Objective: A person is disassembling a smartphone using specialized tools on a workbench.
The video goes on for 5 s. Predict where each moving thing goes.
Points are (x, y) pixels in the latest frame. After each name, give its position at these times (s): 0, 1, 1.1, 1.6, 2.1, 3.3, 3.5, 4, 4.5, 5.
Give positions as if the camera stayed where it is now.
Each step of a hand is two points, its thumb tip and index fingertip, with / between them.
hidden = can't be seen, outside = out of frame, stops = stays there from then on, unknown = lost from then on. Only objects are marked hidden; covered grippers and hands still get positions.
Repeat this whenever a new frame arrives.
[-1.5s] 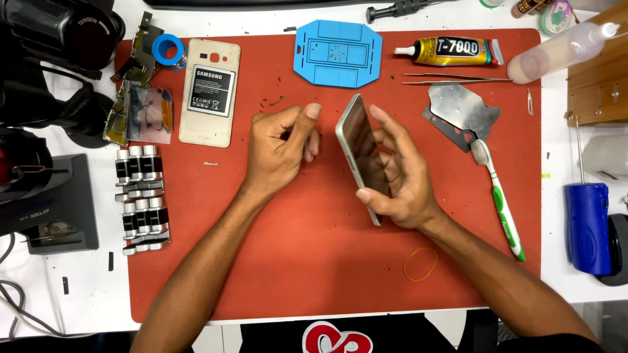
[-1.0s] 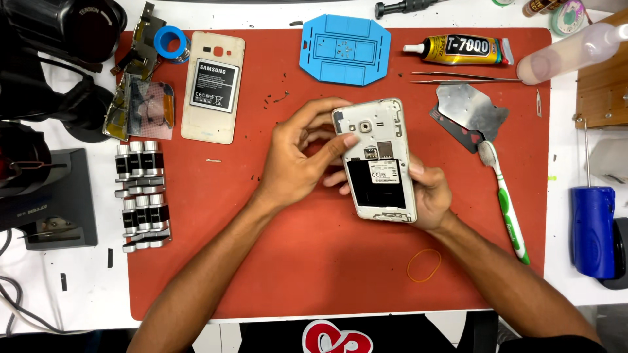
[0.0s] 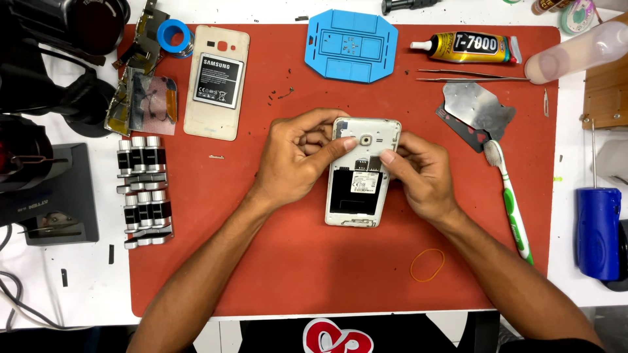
white smartphone without back cover: (362, 172) (367, 195) (365, 197) (368, 205) (371, 194) (382, 159) (372, 153) (373, 172) (375, 161) (345, 180)
left hand: (352, 141)/(351, 119) (369, 149)/(373, 161) (368, 149)/(367, 165) (370, 157)/(370, 174) (362, 146)/(367, 166) (362, 161)/(368, 154) (353, 133)/(368, 124) (370, 152)/(394, 152) (380, 164)/(374, 134) (349, 210)/(318, 152)
right hand: (381, 148)/(374, 153) (388, 150)/(384, 155) (382, 154)/(379, 158) (381, 157)/(377, 163) (384, 145)/(380, 150) (435, 124)/(413, 123) (434, 133)/(414, 117) (414, 150)/(413, 125) (445, 128)/(412, 110) (355, 166)/(359, 142)

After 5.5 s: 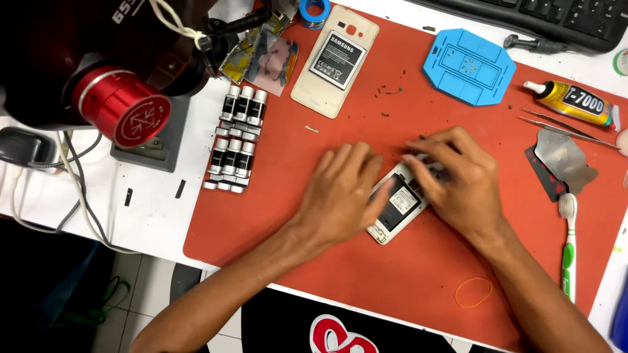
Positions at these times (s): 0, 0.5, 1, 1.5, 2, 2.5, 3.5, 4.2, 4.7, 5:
white smartphone without back cover: (403, 199) (401, 197) (401, 197) (420, 190) (422, 189) (441, 177) (434, 180) (436, 185) (442, 199) (417, 212)
small silver side button: (312, 129) (315, 131) (379, 156) (462, 175) (470, 179) (495, 174) (484, 187) (481, 190) (504, 169) (476, 168)
left hand: (394, 178)/(377, 166) (301, 140)/(307, 132) (368, 156)/(371, 157) (437, 222)/(435, 181) (433, 213)/(447, 188) (437, 183)/(460, 171) (474, 186)/(483, 175) (474, 188)/(482, 184) (471, 214)/(465, 208) (429, 234)/(445, 226)
right hand: (406, 155)/(411, 143) (333, 142)/(329, 137) (388, 156)/(386, 152) (470, 170)/(470, 170) (485, 173)/(479, 173) (518, 171)/(510, 170) (505, 181)/(498, 184) (502, 184)/(494, 186) (523, 166)/(515, 170) (490, 166)/(489, 166)

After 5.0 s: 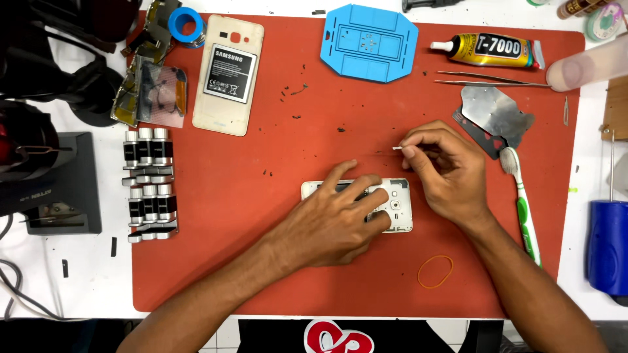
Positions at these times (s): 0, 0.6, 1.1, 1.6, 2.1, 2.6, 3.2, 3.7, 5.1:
black Samsung battery: (230, 74) (230, 74) (230, 74) (230, 74) (230, 74) (230, 74) (227, 77) (266, 89) (353, 162)
small silver side button: (397, 148) (370, 164) (347, 151) (271, 103) (198, 152) hidden hidden hidden (199, 155)
left hand: (367, 229)/(376, 218) (373, 230)/(394, 204) (328, 143)/(330, 140) (261, 108)/(270, 107) (199, 147)/(202, 156) (176, 145)/(178, 142) (210, 102)/(193, 110) (249, 98)/(238, 71) (361, 186)/(372, 145)
right hand: (407, 144)/(406, 144) (381, 159)/(380, 159) (358, 141)/(356, 142) (279, 96)/(281, 95) (207, 142)/(208, 140) (197, 148)/(207, 153) (225, 103)/(210, 49) (254, 124)/(275, 81) (373, 148)/(366, 130)

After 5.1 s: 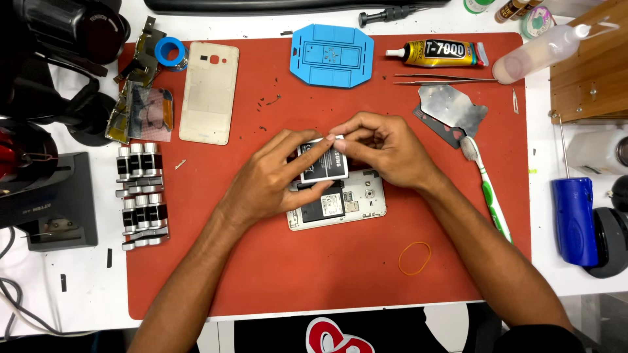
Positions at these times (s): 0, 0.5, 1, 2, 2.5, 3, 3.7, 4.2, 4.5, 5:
white smartphone without back cover: (337, 202) (337, 202) (337, 202) (337, 200) (339, 199) (342, 201) (337, 201) (336, 200) (337, 198) (318, 138)
black Samsung battery: (323, 160) (311, 152) (312, 158) (324, 182) (318, 199) (322, 199) (322, 197) (321, 196) (319, 199) (302, 158)
left hand: (328, 179)/(332, 141) (308, 156)/(318, 150) (314, 164)/(311, 166) (315, 207)/(323, 148) (325, 220)/(329, 173) (333, 219)/(333, 180) (311, 203)/(336, 183) (317, 206)/(329, 174) (317, 211)/(324, 177) (305, 157)/(298, 116)
right hand: (337, 146)/(331, 130) (330, 156)/(333, 144) (326, 163)/(328, 154) (366, 203)/(359, 172) (369, 206)/(347, 168) (373, 214)/(354, 178) (366, 231)/(353, 175) (366, 223)/(350, 174) (363, 213)/(342, 171) (360, 126)/(366, 79)

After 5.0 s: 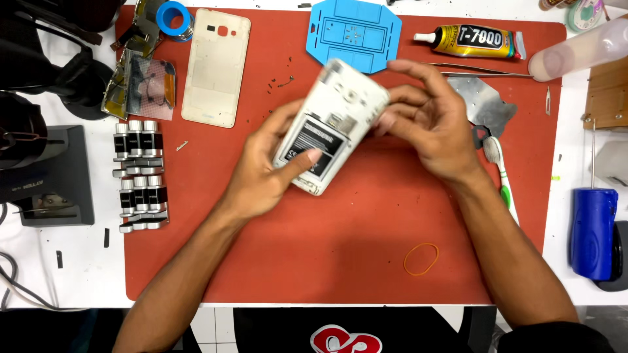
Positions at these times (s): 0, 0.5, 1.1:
white smartphone without back cover: (331, 127) (332, 150) (353, 169)
black Samsung battery: (314, 150) (328, 172) (351, 185)
left hand: (319, 151)/(313, 103) (333, 163)/(314, 140) (347, 185)/(323, 157)
right hand: (379, 119)/(391, 67) (354, 155)/(359, 101) (367, 166)/(371, 115)

